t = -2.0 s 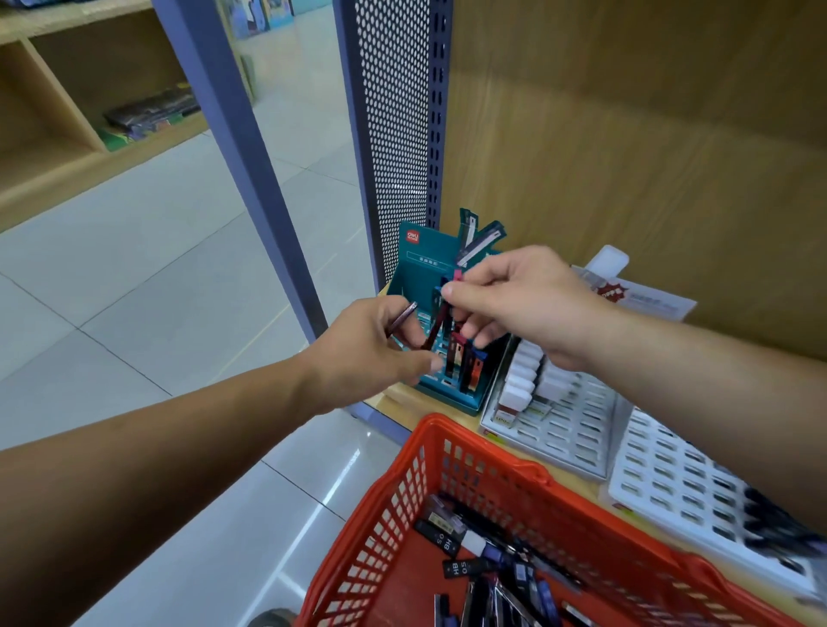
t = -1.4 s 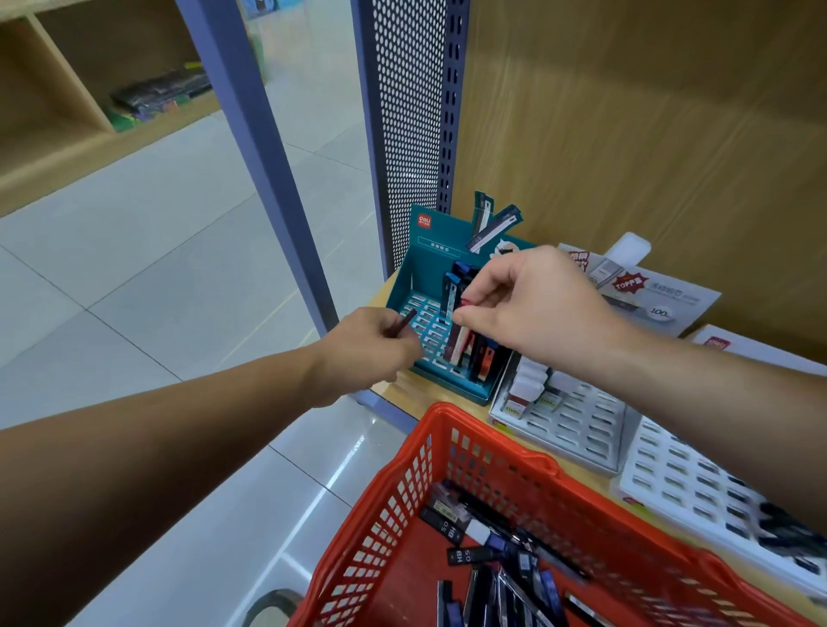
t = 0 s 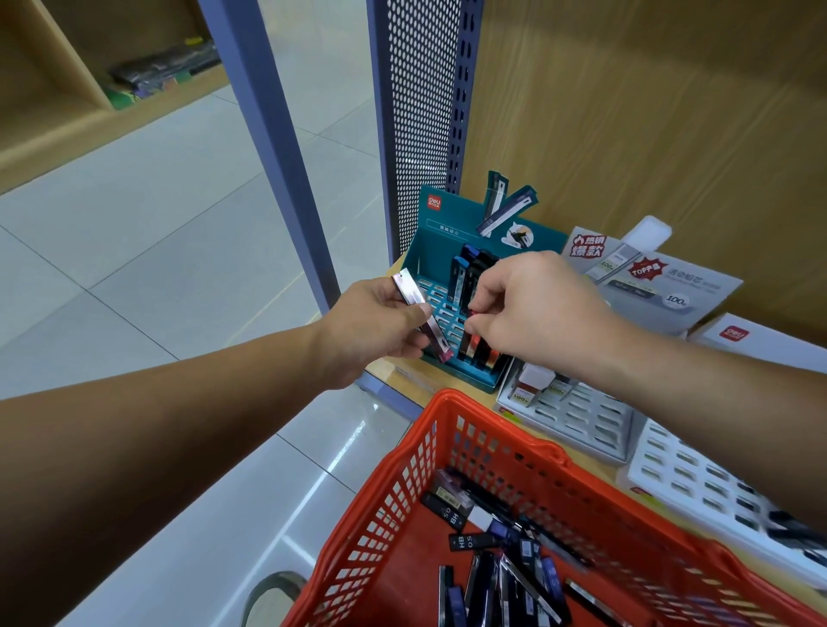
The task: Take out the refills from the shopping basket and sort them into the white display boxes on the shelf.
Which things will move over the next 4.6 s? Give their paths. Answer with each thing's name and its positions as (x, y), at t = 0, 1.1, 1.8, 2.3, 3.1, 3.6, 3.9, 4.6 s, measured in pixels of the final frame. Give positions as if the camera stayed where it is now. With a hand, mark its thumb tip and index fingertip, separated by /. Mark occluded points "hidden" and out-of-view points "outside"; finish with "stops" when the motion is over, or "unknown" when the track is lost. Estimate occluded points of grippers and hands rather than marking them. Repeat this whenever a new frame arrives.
red-capped lead refill case: (423, 314) (442, 261) (441, 268) (442, 270) (438, 278) (442, 271) (442, 271) hidden
left hand: (431, 304)/(425, 293) (419, 322)/(400, 285) (423, 326)/(400, 293) (423, 327)/(401, 293) (423, 327)/(401, 292) (416, 345)/(409, 306) (500, 574)/(491, 565) outside/(462, 583)
right hand: (465, 320)/(476, 320) (438, 229)/(441, 234) (438, 242)/(442, 246) (445, 241)/(452, 250) (436, 245)/(439, 261) (484, 439)/(509, 439) (559, 625)/outside outside

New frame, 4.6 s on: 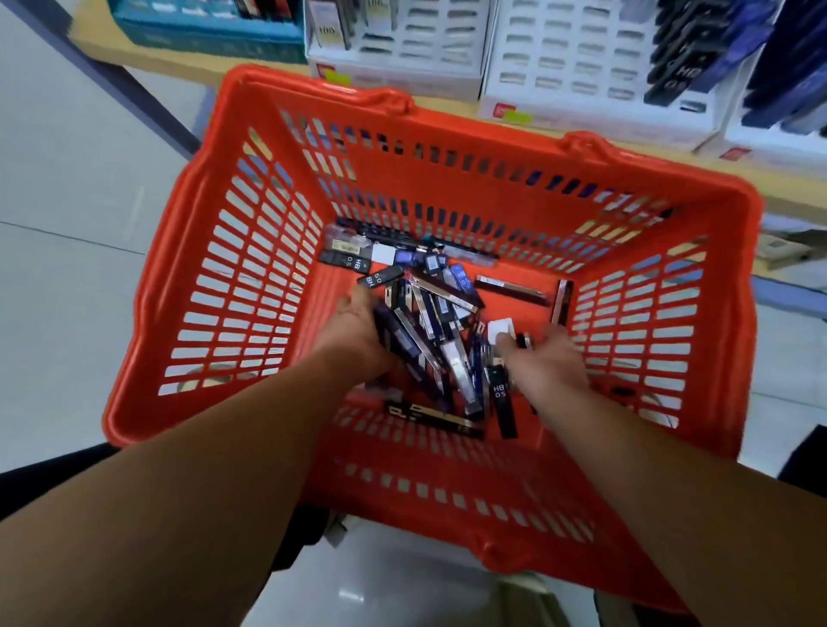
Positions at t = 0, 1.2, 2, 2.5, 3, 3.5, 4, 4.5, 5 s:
bunch of assorted refill cases with a white-capped one: (501, 344) (508, 307) (480, 292) (472, 292) (468, 295) (482, 294) (487, 300) (502, 298) outside
bunch of dark blue and purple refill cases: (398, 334) (430, 295) (425, 273) (419, 267) (424, 267) (426, 276) (405, 275) (404, 259) (433, 1)
left hand: (393, 369)/(378, 312) (458, 293)/(408, 298) (446, 282)/(434, 285) (440, 278)/(433, 281) (445, 280)/(447, 282) (456, 290)/(456, 289) (435, 301)/(442, 305) (446, 264)/(430, 291) (468, 76)/(385, 114)
right hand: (498, 331)/(525, 335) (503, 293)/(511, 297) (474, 270)/(479, 263) (462, 268)/(491, 258) (443, 266)/(470, 269) (448, 279)/(485, 277) (456, 300)/(475, 288) (442, 307)/(461, 301) (550, 30)/(569, 5)

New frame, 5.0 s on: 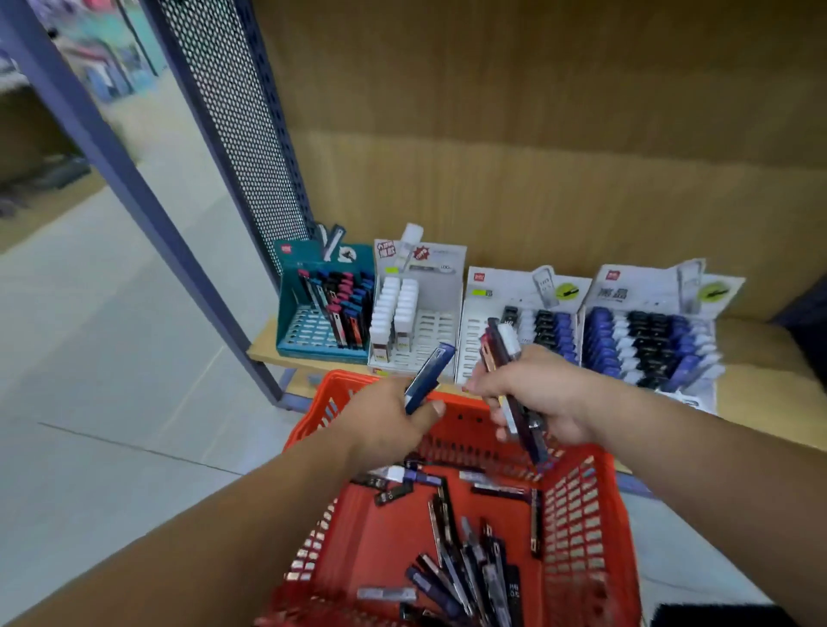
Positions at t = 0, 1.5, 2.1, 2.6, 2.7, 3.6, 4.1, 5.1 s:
bunch of assorted refill cases with a white-capped one: (512, 385) (491, 289) (448, 279) (425, 285) (414, 269) (311, 257) (311, 268) (316, 258)
bunch of dark blue and purple refill cases: (428, 379) (362, 296) (351, 297) (333, 302) (328, 303) (273, 324) (275, 345) (276, 338)
blue-capped lead refill case: hidden (421, 308) (383, 303) (354, 316) (348, 321) (303, 290) (301, 295) (286, 285)
left hand: (441, 400)/(411, 415) (395, 287)/(392, 308) (403, 312)/(384, 314) (382, 315)/(358, 322) (377, 317)/(357, 322) (283, 329)/(286, 328) (289, 334)/(292, 324) (285, 305)/(304, 306)
right hand: (464, 394)/(471, 385) (454, 295)/(452, 287) (411, 288)/(431, 293) (381, 286)/(393, 289) (380, 283)/(389, 286) (310, 274)/(318, 271) (314, 282)/(317, 276) (294, 283)/(308, 282)

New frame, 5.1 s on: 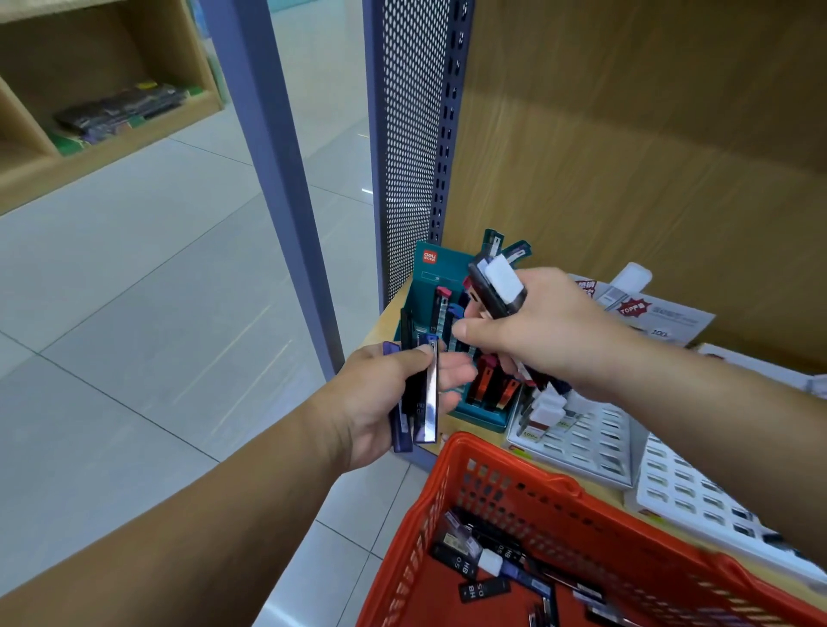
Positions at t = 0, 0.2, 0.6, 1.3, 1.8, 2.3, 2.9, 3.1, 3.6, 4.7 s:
bunch of assorted refill cases with a white-capped one: (501, 295) (506, 297) (544, 233) (452, 298) (452, 305) (498, 241) (506, 275) (484, 293) (472, 303) (484, 303)
bunch of dark blue and purple refill cases: (411, 393) (419, 398) (392, 339) (400, 386) (408, 387) (403, 364) (404, 358) (412, 413) (418, 377) (434, 422)
blue-capped lead refill case: (429, 388) (450, 392) (486, 311) (443, 339) (446, 343) stops
black lead refill case: hidden hidden hidden (405, 369) (415, 375) (433, 345) (482, 341) (477, 344) (469, 348) (471, 347)
left hand: (432, 348)/(455, 353) (460, 345)/(474, 368) (417, 334)/(424, 341) (405, 349)/(420, 358) (415, 353)/(427, 361) (431, 338)/(438, 368) (426, 351)/(432, 350) (423, 355)/(433, 366) (410, 340)/(422, 352) (442, 365)/(454, 399)
right hand: (460, 326)/(478, 326) (471, 327)/(490, 333) (511, 263)/(524, 267) (460, 319)/(471, 316) (465, 323)/(467, 314) (468, 275)/(487, 274) (491, 304)/(524, 303) (480, 314)/(500, 313) (471, 323)/(480, 314) (484, 323)/(489, 314)

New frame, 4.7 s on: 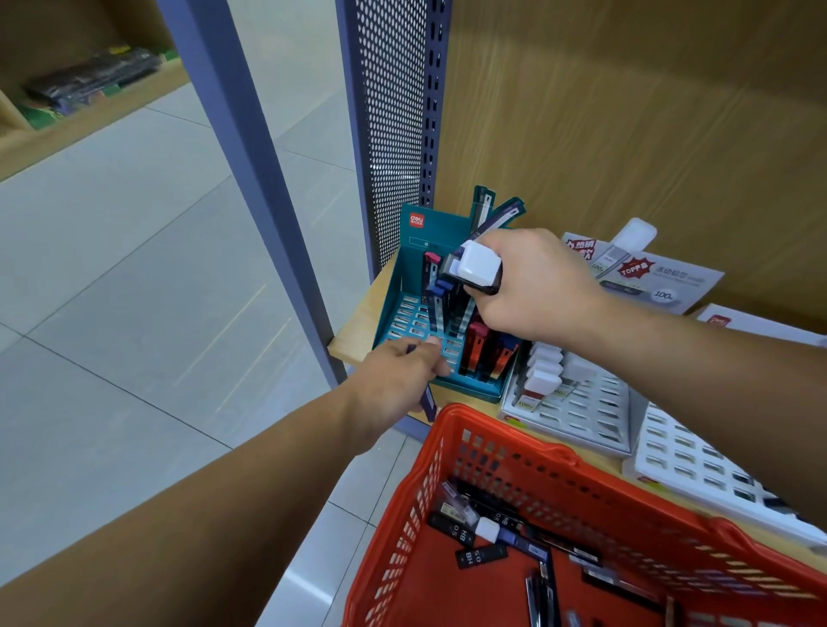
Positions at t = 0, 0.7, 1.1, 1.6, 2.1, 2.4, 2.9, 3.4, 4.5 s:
bunch of assorted refill cases with a white-capped one: (476, 268) (457, 275) (470, 267) (458, 279) (467, 279) (461, 282) (468, 248) (805, 277) outside
bunch of dark blue and purple refill cases: (425, 394) (412, 383) (411, 380) (410, 375) (411, 377) (412, 380) (482, 364) (620, 334) (580, 394)
left hand: (432, 335)/(445, 370) (426, 328)/(427, 333) (427, 330)/(429, 332) (425, 329)/(429, 332) (426, 328)/(430, 329) (426, 328)/(430, 328) (425, 319)/(436, 332) (706, 304)/(706, 360) (667, 316)/(678, 389)
right hand: (476, 289)/(481, 279) (481, 297)/(481, 282) (482, 294)/(487, 283) (477, 299)/(475, 285) (480, 302)/(486, 288) (476, 305)/(485, 293) (449, 283)/(476, 273) (724, 216)/(711, 231) (807, 276)/(783, 276)

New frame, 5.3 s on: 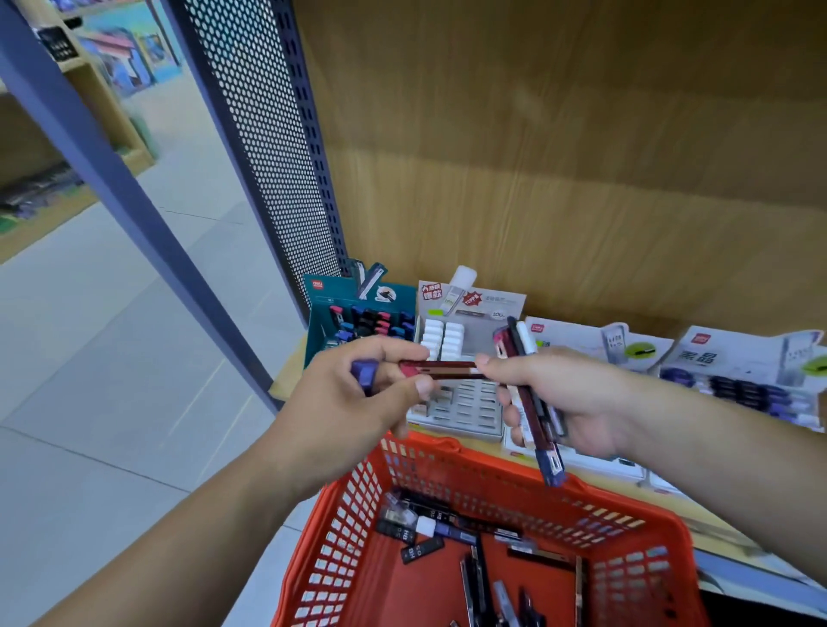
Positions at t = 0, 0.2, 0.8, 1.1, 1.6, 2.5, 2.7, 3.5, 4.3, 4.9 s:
bunch of assorted refill cases with a white-capped one: (529, 394) (500, 408) (386, 307) (401, 329) (415, 329) (411, 311) (414, 313) (422, 294) (450, 312) (441, 326)
bunch of dark blue and purple refill cases: (364, 375) (301, 386) (287, 318) (311, 324) (327, 325) (342, 317) (337, 318) (337, 305) (298, 327) (338, 326)
dark red lead refill case: (443, 370) (380, 408) (297, 338) (328, 336) (344, 330) (372, 331) stops
translucent purple refill case: hidden hidden hidden hidden hidden hidden hidden (398, 307) (342, 313) (353, 285)
left hand: (423, 376)/(424, 356) (365, 376)/(357, 394) (289, 316)/(304, 316) (322, 329)/(328, 326) (346, 324)/(346, 323) (366, 322)/(372, 316) (361, 321)/(368, 315) (352, 312)/(359, 306) (330, 291)/(326, 296) (382, 294)/(386, 285)
right hand: (469, 365)/(488, 383) (437, 379)/(453, 397) (367, 330)/(391, 320) (390, 344)/(407, 340) (406, 345)/(426, 338) (394, 328)/(415, 323) (399, 330)/(422, 328) (408, 318)/(421, 315) (421, 311)/(413, 314) (403, 311)/(403, 332)

